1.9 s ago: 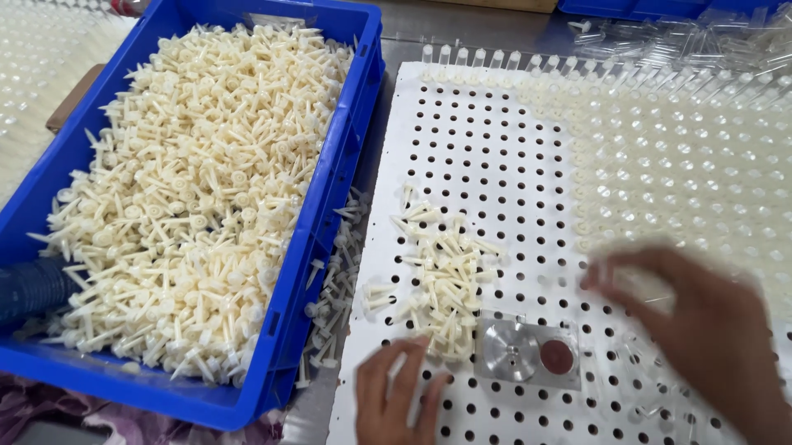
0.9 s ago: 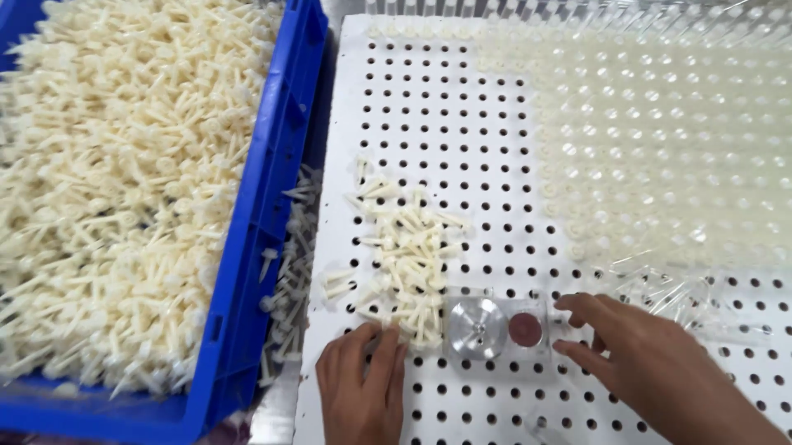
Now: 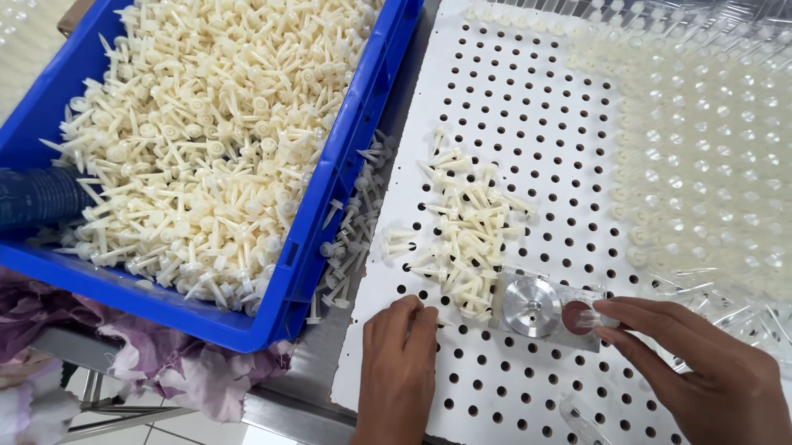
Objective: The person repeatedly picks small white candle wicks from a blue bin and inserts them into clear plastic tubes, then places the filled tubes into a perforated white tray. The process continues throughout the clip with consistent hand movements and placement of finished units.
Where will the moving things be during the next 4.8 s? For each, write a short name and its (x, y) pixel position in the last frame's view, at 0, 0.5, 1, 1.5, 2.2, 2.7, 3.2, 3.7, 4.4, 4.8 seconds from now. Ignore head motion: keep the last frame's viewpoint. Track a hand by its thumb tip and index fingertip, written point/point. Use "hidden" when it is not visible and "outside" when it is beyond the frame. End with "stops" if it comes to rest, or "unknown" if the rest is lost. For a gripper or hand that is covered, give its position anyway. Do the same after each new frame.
clear plastic tube: (596, 319) (577, 358) (586, 354) (556, 385) (617, 212) (567, 0) hidden hidden hidden hidden
white candle wick: hidden (488, 365) (505, 388) (511, 390) (606, 222) (561, 25) hidden hidden hidden hidden
clear plastic tube: hidden hidden hidden hidden hidden hidden hidden (596, 314) (562, 365) (540, 370)
left hand: (431, 338)/(430, 311) (470, 364)/(476, 353) (485, 384)/(490, 374) (494, 392)/(497, 382) (419, 301)/(409, 253) (389, 287)/(396, 258) (419, 286)/(407, 273) (415, 310)/(412, 292) (479, 362)/(486, 354) (489, 376)/(491, 361)
right hand: (611, 337)/(606, 305) (603, 360)/(598, 341) (616, 357)/(609, 336) (616, 386)/(585, 362) (622, 233)/(617, 210) (561, 19)/outside (634, 321)/(662, 320) (619, 333)/(613, 306) (590, 368)/(587, 345) (564, 371)/(567, 353)

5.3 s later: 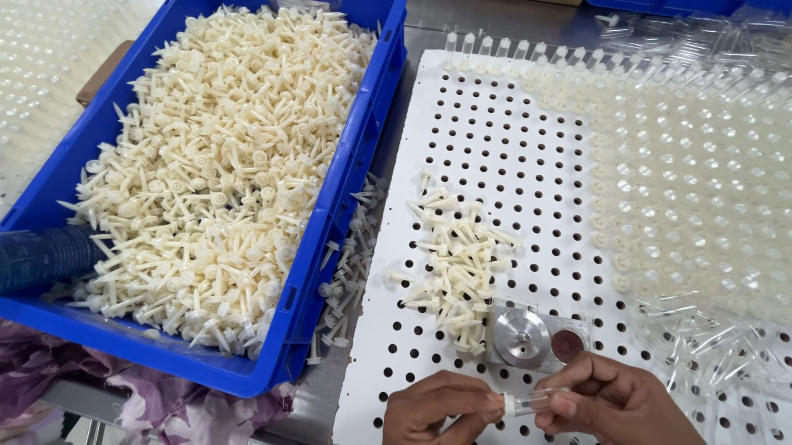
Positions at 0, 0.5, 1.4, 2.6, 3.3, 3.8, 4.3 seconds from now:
clear plastic tube: (540, 402) (541, 397) (516, 55) hidden hidden hidden hidden
white candle wick: (509, 405) (509, 400) (511, 74) hidden hidden hidden hidden
clear plastic tube: hidden hidden hidden (641, 331) (583, 341) (547, 398) (541, 374)
white candle wick: hidden hidden hidden hidden hidden (502, 403) (511, 378)
left hand: (486, 409)/(488, 397) (497, 411)/(503, 406) (387, 313)/(397, 272) (414, 340)/(413, 319) (423, 346)/(420, 325) (490, 403)/(495, 395) (493, 387)/(490, 365)
right hand: (558, 386)/(552, 385) (555, 400)/(555, 388) (524, 59)/(524, 52) (642, 353)/(644, 311) (599, 361)/(598, 329) (575, 405)/(571, 376) (576, 362)/(572, 359)

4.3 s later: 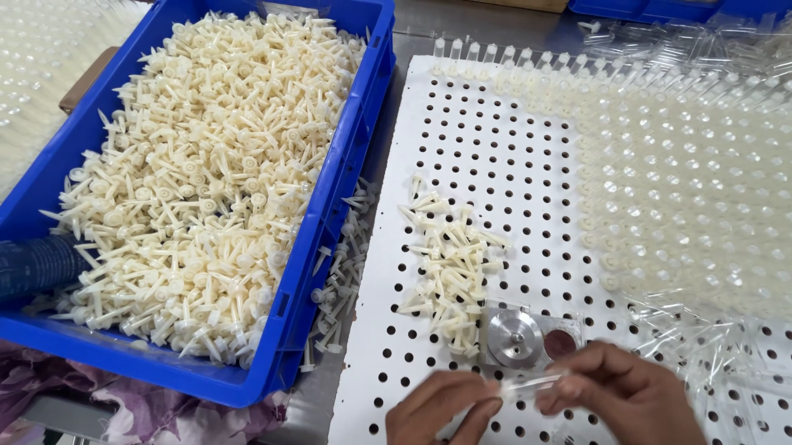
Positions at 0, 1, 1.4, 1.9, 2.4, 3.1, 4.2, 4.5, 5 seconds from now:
clear plastic tube: hidden hidden outside (588, 366) (575, 359) (536, 418) (601, 401) (533, 433) (577, 410)
white candle wick: hidden hidden hidden hidden hidden hidden (415, 414) (461, 438) hidden
left hand: (487, 400)/(485, 377) (406, 334)/(415, 308) (402, 331)/(411, 302) (426, 407)/(427, 388) (434, 403)/(431, 389) (486, 431)/(486, 419) (399, 393)/(404, 381) (451, 427)/(458, 423) (403, 417)/(414, 392)

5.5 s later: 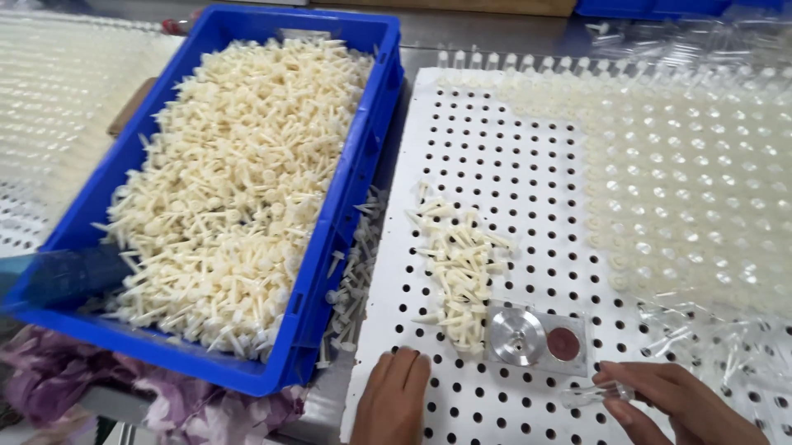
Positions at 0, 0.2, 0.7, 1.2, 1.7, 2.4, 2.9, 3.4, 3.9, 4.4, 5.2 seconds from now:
clear plastic tube: (596, 394) (601, 400) (606, 409) (611, 414) (616, 418) (628, 416) (566, 424) (618, 415) (604, 410) (563, 418) (559, 393)
white candle wick: hidden (443, 405) (490, 416) (533, 427) (356, 380) hidden hidden hidden hidden hidden hidden
white candle wick: hidden hidden hidden hidden hidden (450, 344) (517, 423) hidden hidden hidden hidden
white candle wick: hidden hidden hidden hidden hidden hidden hidden hidden (449, 402) (498, 416) (521, 389)
left hand: (406, 393)/(410, 366) (434, 386)/(435, 379) unknown
right hand: (614, 400)/(614, 378) (613, 412)/(608, 376) (636, 397)/(629, 368) (667, 429)/(658, 403) (638, 421)/(631, 392) (656, 425)/(645, 391) (590, 433)/(580, 407) (650, 415)/(639, 388) (621, 414)/(617, 380) (593, 431)/(583, 400) (591, 400)/(591, 382)

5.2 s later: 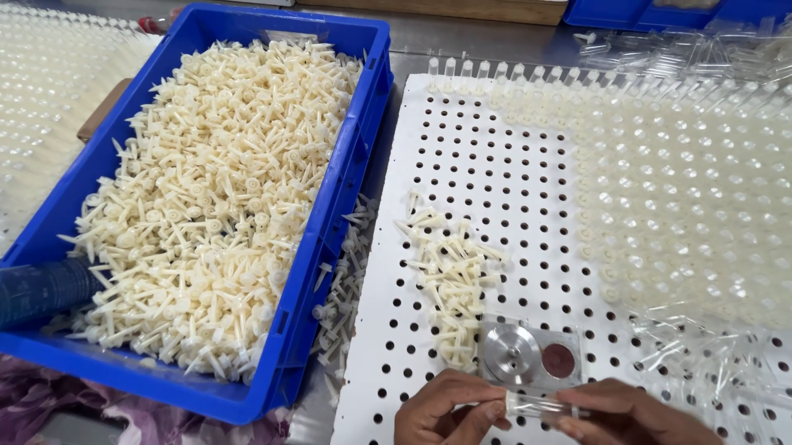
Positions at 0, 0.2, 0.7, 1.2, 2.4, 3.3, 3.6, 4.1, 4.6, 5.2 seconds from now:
clear plastic tube: (547, 407) (603, 236) hidden hidden hidden hidden hidden hidden hidden hidden
white candle wick: (510, 404) (598, 248) hidden hidden hidden hidden hidden hidden hidden hidden
clear plastic tube: hidden hidden hidden hidden (594, 368) (562, 437) (555, 400) (496, 83) hidden hidden
white candle wick: hidden hidden hidden hidden hidden (521, 438) (513, 406) (493, 101) hidden hidden
left hand: (495, 402)/(498, 390) (452, 361)/(429, 318) (446, 370)/(442, 350) (423, 361)/(430, 331) (454, 435)/(461, 406) (509, 444)/(505, 430) (512, 423)/(500, 389) (474, 395)/(476, 368) (468, 389)/(468, 367) (455, 397)/(460, 363)
right hand: (579, 413)/(579, 395) (607, 261)/(602, 231) (508, 102)/(502, 74) (621, 384)/(581, 328) (612, 386)/(598, 353) outside/(583, 422) (609, 396)/(610, 388) (502, 85)/(501, 76) (637, 318)/(633, 300) (639, 391)/(636, 362)

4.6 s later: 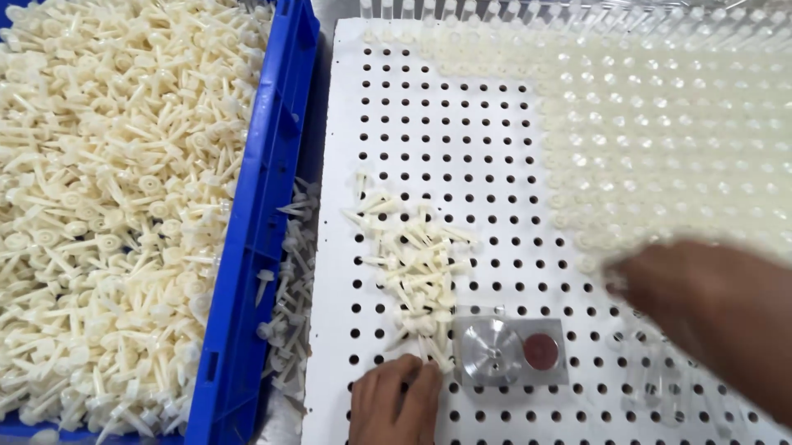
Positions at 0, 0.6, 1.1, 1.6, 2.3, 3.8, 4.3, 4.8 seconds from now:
clear plastic tube: hidden (612, 352) (564, 352) (558, 407) (574, 319) hidden hidden hidden
white candle wick: hidden hidden hidden (492, 427) (552, 326) hidden hidden hidden
clear plastic tube: hidden hidden hidden hidden hidden (625, 342) (580, 353) (580, 357)
white candle wick: hidden hidden hidden hidden hidden hidden (439, 396) (440, 414)
left hand: (434, 389)/(433, 368) (421, 407)/(423, 372) (424, 409)/(422, 381) (476, 429)/(480, 415) (460, 398)/(440, 353) (442, 394)/(434, 386) (435, 404)/(432, 381) (455, 422)/(451, 400)
right hand: (608, 299)/(602, 276) (612, 376)/(607, 344) (584, 374)/(564, 335) (586, 410)/(576, 380) (578, 335)/(576, 315) (643, 345)/(647, 328) (596, 367)/(583, 333) (592, 372)/(580, 339)

